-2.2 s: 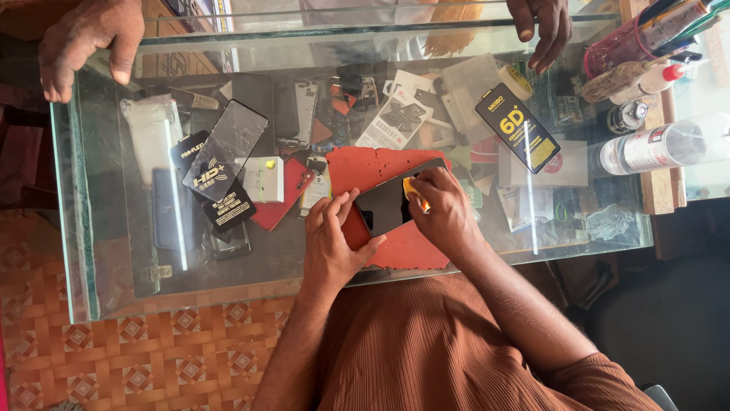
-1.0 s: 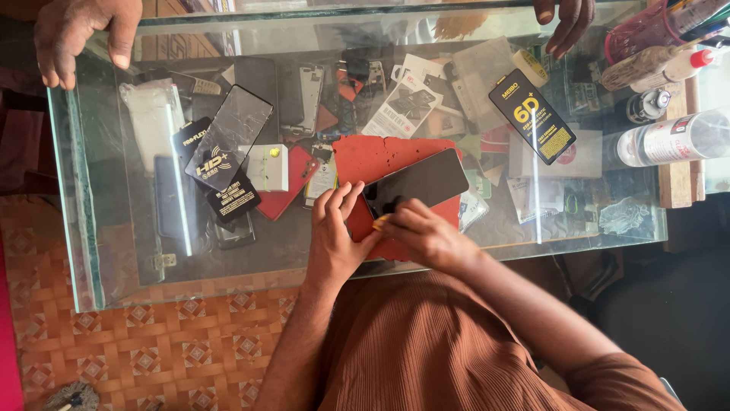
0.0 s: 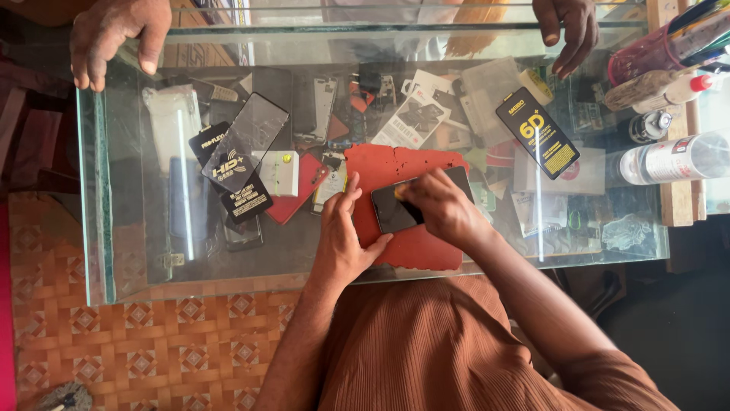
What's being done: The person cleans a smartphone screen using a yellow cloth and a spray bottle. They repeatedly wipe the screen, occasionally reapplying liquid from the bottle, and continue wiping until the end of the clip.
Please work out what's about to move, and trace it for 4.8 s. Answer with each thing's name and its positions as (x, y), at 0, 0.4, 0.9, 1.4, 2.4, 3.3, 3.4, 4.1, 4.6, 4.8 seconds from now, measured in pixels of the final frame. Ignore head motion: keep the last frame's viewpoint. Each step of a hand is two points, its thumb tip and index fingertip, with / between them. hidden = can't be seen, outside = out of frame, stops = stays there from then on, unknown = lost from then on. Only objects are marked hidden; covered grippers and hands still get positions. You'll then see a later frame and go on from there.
yellow cloth: (401, 191) (394, 188) (376, 197) (386, 215) (427, 194) (393, 223) (447, 194) (373, 221) (382, 215) (429, 170)
right hand: (407, 211)/(387, 200) (402, 215)/(383, 199) (403, 217)/(383, 200) (405, 217)/(383, 206) (440, 206)/(421, 195) (415, 236)/(401, 224) (452, 205)/(438, 194) (392, 249)/(381, 223) (404, 236)/(393, 217) (428, 196)/(416, 179)

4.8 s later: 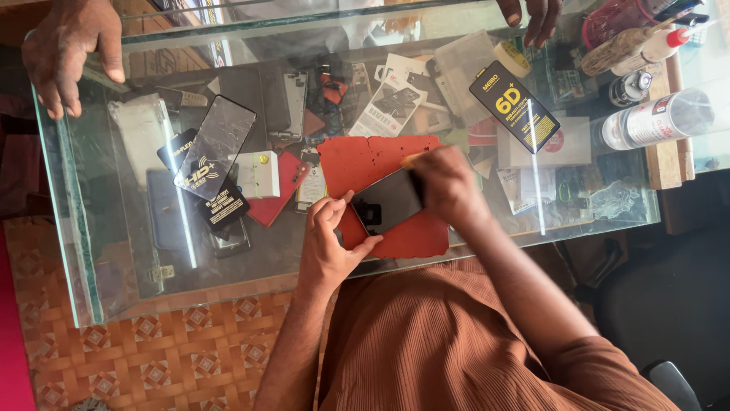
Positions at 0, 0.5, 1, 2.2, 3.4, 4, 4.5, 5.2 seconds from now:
yellow cloth: (411, 161) (373, 183) (352, 211) (402, 197) (401, 203) (439, 185) (403, 198) (432, 166)
left hand: (379, 236)/(344, 202) (381, 237)/(343, 198) (382, 238)/(335, 199) (388, 253)/(342, 196) (381, 239)/(341, 193) stops
right hand: (412, 187)/(398, 172) (391, 209)/(374, 190) (383, 240)/(359, 215) (410, 227)/(394, 209) (423, 219)/(409, 208) (442, 205)/(429, 190) (420, 221)/(407, 210) (431, 189)/(417, 178)

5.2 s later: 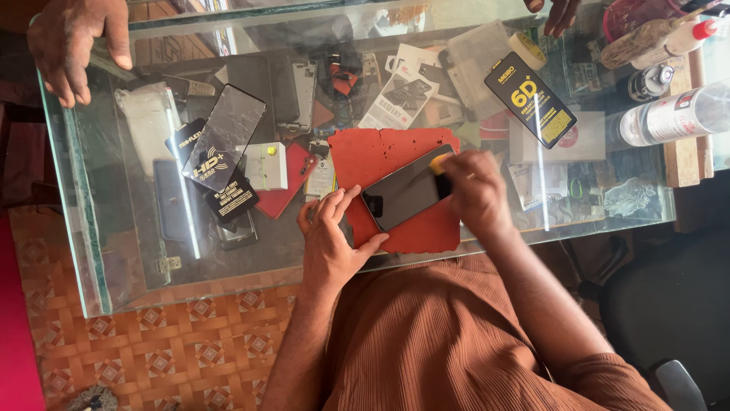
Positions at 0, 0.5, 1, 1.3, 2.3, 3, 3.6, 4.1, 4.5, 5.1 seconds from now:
yellow cloth: (439, 163) (421, 168) (367, 200) (424, 157) (378, 180) (390, 214) (430, 163) (407, 181) (419, 169) (378, 221)
right hand: (438, 187)/(424, 175) (420, 196)/(411, 178) (394, 217)/(380, 198) (427, 175)/(417, 159) (398, 202)/(383, 183) (409, 225)/(389, 211) (437, 179)/(420, 169) (418, 213)/(409, 192) (424, 198)/(412, 177) (408, 236)/(395, 226)

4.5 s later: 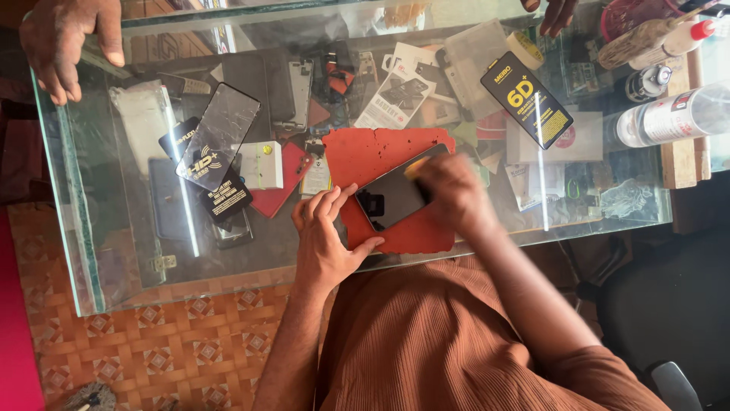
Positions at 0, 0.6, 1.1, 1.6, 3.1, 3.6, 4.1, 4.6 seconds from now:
yellow cloth: (416, 169) (375, 221) (368, 213) (375, 204) (428, 149) (394, 170) (367, 190) (382, 211)
right hand: (421, 197)/(409, 177) (405, 236)/(392, 225) (385, 226)/(381, 213) (388, 222)/(384, 211) (424, 167)/(422, 160) (396, 185)/(392, 182) (386, 215)/(370, 197) (399, 225)/(392, 214)

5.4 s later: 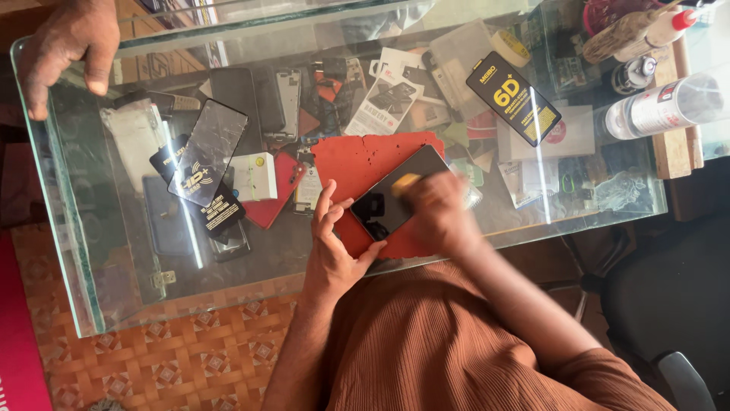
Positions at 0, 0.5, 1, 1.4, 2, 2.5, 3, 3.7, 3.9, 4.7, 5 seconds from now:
yellow cloth: (405, 184) (365, 221) (391, 177) (363, 199) (381, 216) (373, 223) (376, 220) (406, 171) (368, 202) (364, 207) (378, 182)
right hand: (412, 210)/(408, 198) (384, 230)/(380, 208) (403, 184)/(405, 176) (380, 211)/(374, 196) (401, 224)/(397, 217) (390, 234)/(383, 222) (398, 233)/(385, 222) (413, 190)/(405, 184) (386, 221)/(379, 207) (387, 214)/(384, 206) (382, 200)/(374, 192)

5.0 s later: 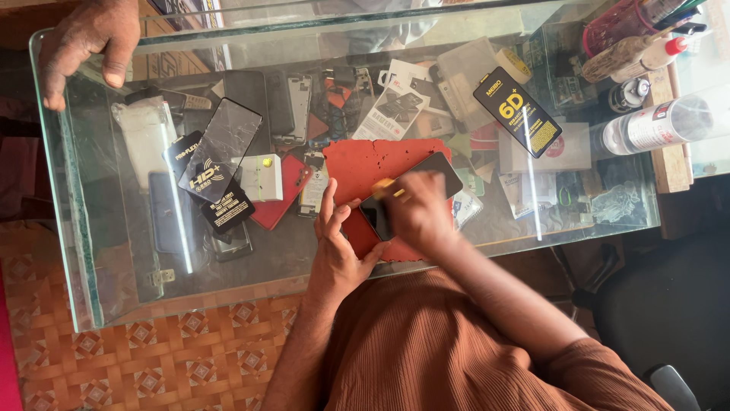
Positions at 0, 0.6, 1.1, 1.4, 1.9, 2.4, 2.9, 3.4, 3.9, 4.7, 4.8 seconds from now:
yellow cloth: (384, 186) (377, 191) (366, 218) (420, 164) (427, 169) (401, 237) (401, 196) (413, 199) (411, 181) (379, 232) (403, 207)
left hand: (387, 240)/(346, 204) (387, 238)/(346, 203) (385, 238)/(347, 203) (390, 240)/(348, 203) (398, 251)/(348, 199) (361, 253)/(336, 200) (391, 284)/(375, 256) (380, 245)/(345, 204) (382, 245)/(344, 203) (380, 235)/(338, 195) (381, 234)/(339, 194)
right hand: (388, 204)/(381, 195) (386, 208)/(380, 195) (385, 245)/(371, 219) (428, 184)/(413, 172) (435, 186)/(419, 174) (409, 241)/(398, 233) (419, 201)/(411, 192) (423, 214)/(411, 208) (414, 202)/(400, 193) (401, 241)/(383, 231) (428, 212)/(407, 210)

